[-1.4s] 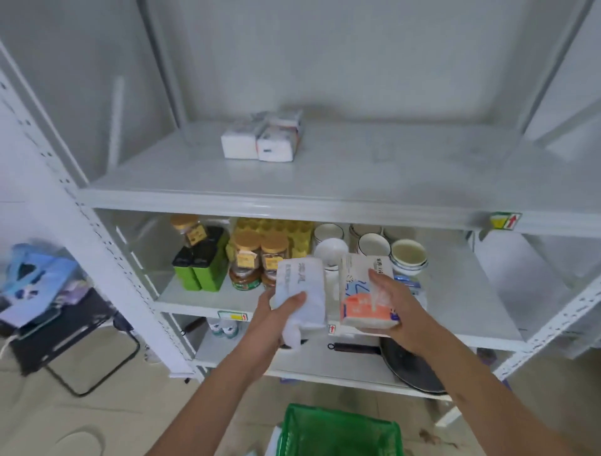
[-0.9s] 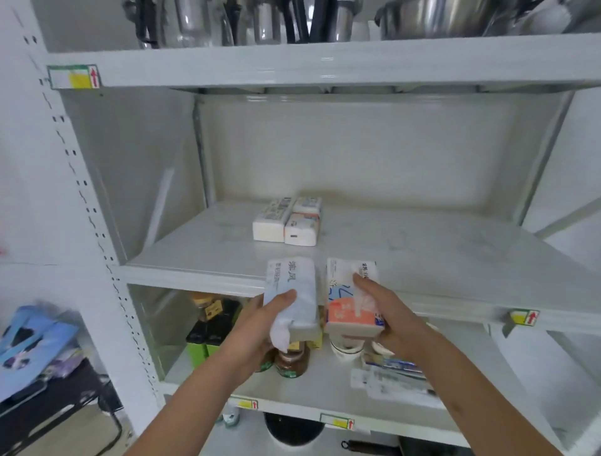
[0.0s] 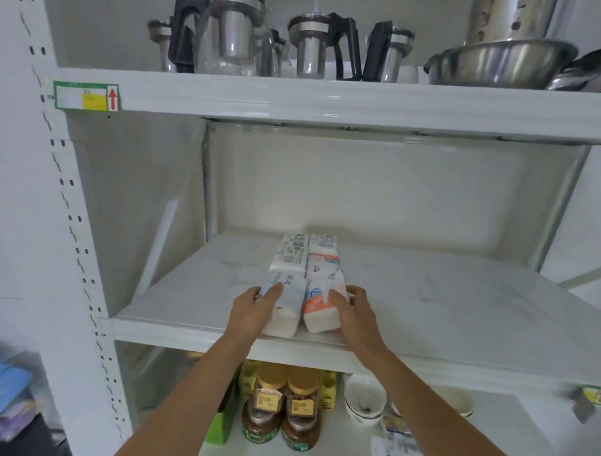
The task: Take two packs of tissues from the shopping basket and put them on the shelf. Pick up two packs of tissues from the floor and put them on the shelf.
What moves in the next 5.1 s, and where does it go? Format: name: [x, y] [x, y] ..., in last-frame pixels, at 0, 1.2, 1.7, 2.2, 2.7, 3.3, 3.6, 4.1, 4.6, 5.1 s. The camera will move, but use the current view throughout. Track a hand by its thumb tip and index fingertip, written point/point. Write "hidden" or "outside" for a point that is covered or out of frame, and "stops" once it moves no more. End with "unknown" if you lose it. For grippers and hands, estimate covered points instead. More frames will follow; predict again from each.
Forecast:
left hand: [280, 283]/[276, 291] [290, 315]/[268, 272] [244, 405]/[235, 380] outside outside outside outside outside outside outside
right hand: [330, 291]/[341, 287] [314, 317]/[339, 296] [323, 388]/[325, 374] outside outside outside outside outside outside outside

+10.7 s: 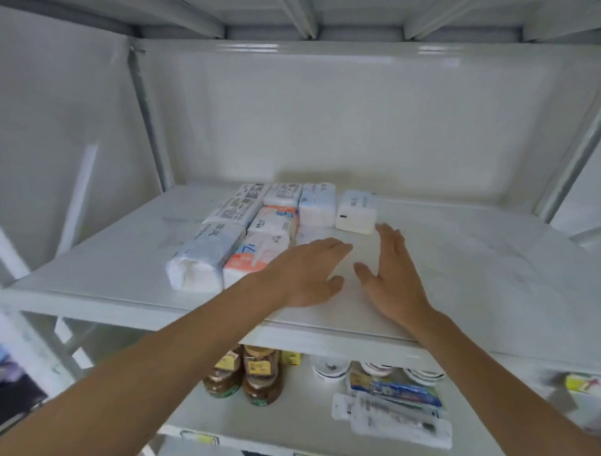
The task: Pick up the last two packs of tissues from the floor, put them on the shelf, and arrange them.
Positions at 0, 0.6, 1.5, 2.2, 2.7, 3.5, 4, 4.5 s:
left hand: [342, 274]/[349, 239] outside outside outside outside outside outside outside
right hand: [357, 263]/[381, 224] outside outside outside outside outside outside outside

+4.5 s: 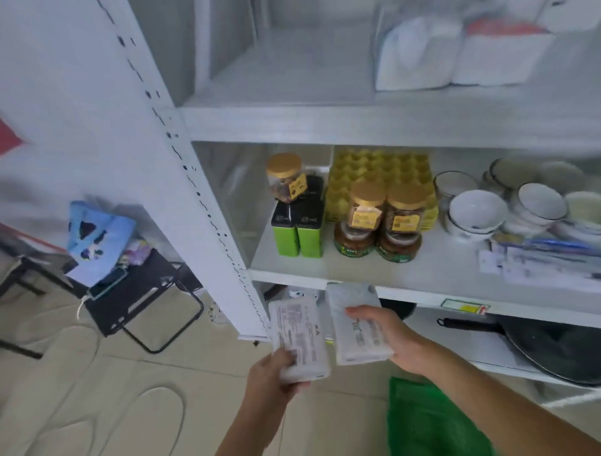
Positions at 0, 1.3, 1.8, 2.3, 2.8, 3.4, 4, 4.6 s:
small white and blue tissue pack: [573, 14] [573, 14] [573, 14] [573, 14] [573, 14] [573, 14] [573, 14] outside
small white and blue tissue pack with barcode: [299, 338] outside [588, 53] [570, 49] [559, 32] [522, 21] [517, 32] [517, 32]
small white and blue tissue pack: [358, 322] outside outside outside outside outside [587, 30] [584, 29]
left hand: [301, 358]/[306, 357] outside outside outside outside outside/[573, 19] outside outside/[425, 8]
right hand: [344, 319]/[341, 324] outside outside outside outside outside outside outside

